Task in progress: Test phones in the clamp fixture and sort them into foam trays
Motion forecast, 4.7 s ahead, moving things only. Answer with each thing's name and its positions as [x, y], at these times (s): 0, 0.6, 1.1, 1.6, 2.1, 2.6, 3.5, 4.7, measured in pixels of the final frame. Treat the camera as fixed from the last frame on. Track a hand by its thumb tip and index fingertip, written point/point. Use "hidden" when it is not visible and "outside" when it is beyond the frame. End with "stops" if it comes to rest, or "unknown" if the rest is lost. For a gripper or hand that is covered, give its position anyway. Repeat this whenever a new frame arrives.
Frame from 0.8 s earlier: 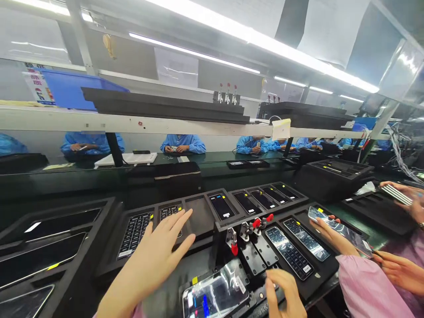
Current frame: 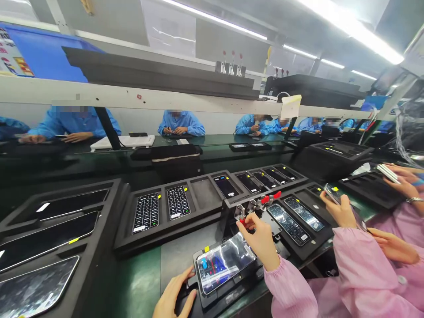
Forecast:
smartphone with yellow sticker: [225, 262] [220, 265] [231, 259] [229, 257] [229, 258] [229, 258] [229, 259] [246, 253]
red-handled toggle clamp lever: [242, 222] [245, 195] stops
red-handled toggle clamp lever: [265, 200] [265, 199] [261, 218] [255, 217] [255, 217] [255, 217] [255, 217] [264, 201]
red-handled toggle clamp lever: [277, 194] [277, 194] [277, 194] [277, 194] [277, 194] [277, 194] [277, 194] [278, 211]
black sliding phone holder: [230, 284] [227, 288] [238, 279] [236, 277] [235, 277] [235, 278] [235, 279] [254, 266]
left hand: [193, 293]/[194, 268] [197, 281]/[197, 267] [208, 273]/[221, 251] [208, 271]/[215, 244] [209, 271]/[215, 250] [210, 272]/[214, 251] [209, 272]/[215, 251] [225, 263]/[233, 244]
right hand: [240, 222]/[246, 226] [263, 206]/[266, 208] [261, 233]/[259, 217] [277, 250]/[272, 240] [274, 248]/[277, 238] [257, 223]/[260, 220] [254, 218]/[258, 220] [283, 220]/[279, 209]

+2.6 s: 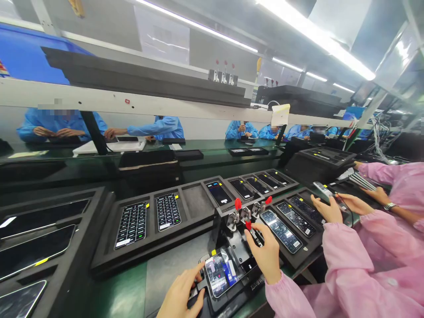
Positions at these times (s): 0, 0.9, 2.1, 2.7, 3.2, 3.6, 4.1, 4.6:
smartphone with yellow sticker: [222, 272] [222, 273] [239, 265] stops
red-handled toggle clamp lever: [248, 225] [248, 225] [258, 208] stops
red-handled toggle clamp lever: [268, 201] [268, 201] [271, 219] [258, 218] stops
black sliding phone holder: [228, 294] [228, 295] [248, 279] [246, 279] stops
left hand: [200, 290]/[206, 265] [200, 290]/[206, 264] [217, 278]/[226, 256] stops
right hand: [250, 232]/[253, 229] [247, 227]/[251, 228] [276, 228]/[271, 217] [276, 248]/[276, 238] [274, 245]/[272, 238] [274, 245]/[273, 237] [259, 225]/[260, 220] [257, 218]/[261, 222]

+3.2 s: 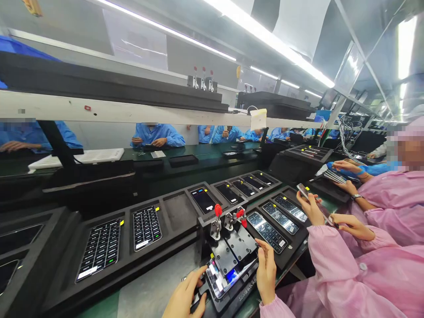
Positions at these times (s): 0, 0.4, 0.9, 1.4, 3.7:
smartphone with yellow sticker: [223, 276] [224, 275] [224, 276] [224, 277] outside
red-handled toggle clamp lever: [244, 223] [244, 223] [244, 223] [244, 220] [253, 209]
black sliding phone holder: [231, 294] [232, 294] [230, 297] [229, 298] outside
left hand: [202, 293]/[207, 269] [203, 293]/[208, 269] [203, 294]/[208, 269] [202, 295]/[208, 269] outside
right hand: [260, 249]/[259, 241] [260, 249]/[260, 241] [243, 230]/[245, 226] [241, 223]/[245, 227] [191, 299]/[171, 281]

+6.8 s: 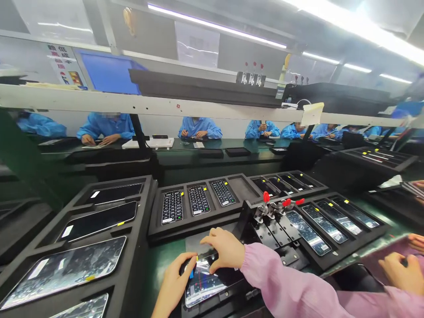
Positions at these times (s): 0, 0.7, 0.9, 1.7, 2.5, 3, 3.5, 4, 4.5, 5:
smartphone with yellow sticker: [207, 279] [241, 264] stops
red-handled toggle clamp lever: [266, 197] [273, 207] [273, 227] [262, 223] stops
black sliding phone holder: [215, 302] [215, 302] [251, 282] [248, 281] stops
left hand: [196, 258]/[198, 257] [222, 255]/[222, 263] [228, 252]/[228, 260] [223, 246]/[224, 237] [226, 249]/[225, 239] [225, 250]/[225, 239] [225, 250]/[225, 240] [225, 251]/[225, 241] [229, 285]/[229, 243] [224, 291]/[226, 244]
right hand: [208, 273]/[203, 246] [274, 212]/[271, 202] [284, 247]/[283, 226] [320, 262]/[307, 248] [321, 266]/[308, 259] [264, 228]/[264, 229] [264, 226]/[265, 231] [269, 228]/[267, 231] [269, 227]/[269, 227] [300, 241]/[299, 245]

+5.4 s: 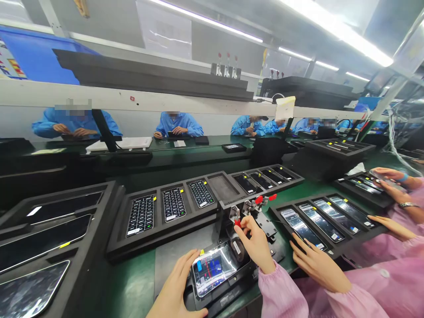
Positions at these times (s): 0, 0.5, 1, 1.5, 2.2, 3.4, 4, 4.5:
smartphone with yellow sticker: [215, 269] [228, 263] [227, 261] [227, 262] [227, 262] [225, 261] [225, 259] [241, 255]
red-handled toggle clamp lever: [237, 223] [238, 195] stops
red-handled toggle clamp lever: [259, 200] [260, 198] [250, 217] [250, 218] [250, 218] [250, 218] [252, 217] [260, 205]
black sliding phone holder: [221, 291] [234, 281] [234, 280] [233, 281] [234, 282] [231, 280] [232, 279] [247, 270]
left hand: [198, 306]/[200, 254] [221, 299]/[219, 253] [217, 295]/[218, 254] [217, 293]/[214, 244] [216, 293]/[214, 245] [216, 293]/[213, 246] [219, 294]/[214, 246] [239, 285]/[231, 242]
right hand: [245, 231]/[247, 233] [264, 202]/[261, 192] [253, 233]/[250, 219] [257, 224]/[255, 218] [258, 224]/[254, 222] [246, 216]/[250, 225] [248, 217]/[254, 230] [270, 196]/[270, 184]

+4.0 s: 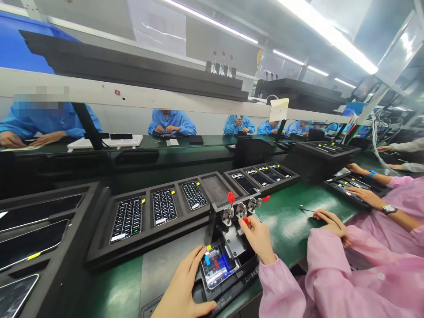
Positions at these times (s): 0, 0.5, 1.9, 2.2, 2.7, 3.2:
smartphone with yellow sticker: [217, 265] [234, 259] hidden [233, 259] stops
red-handled toggle clamp lever: [246, 220] [254, 208] stops
red-handled toggle clamp lever: [266, 199] [264, 194] [255, 214] stops
black sliding phone holder: [224, 285] [240, 275] hidden [239, 275] stops
left hand: [210, 303]/[206, 252] [232, 292]/[223, 246] unknown
right hand: [242, 220]/[247, 233] [264, 199]/[264, 187] [256, 218]/[254, 226] [256, 217]/[253, 225] stops

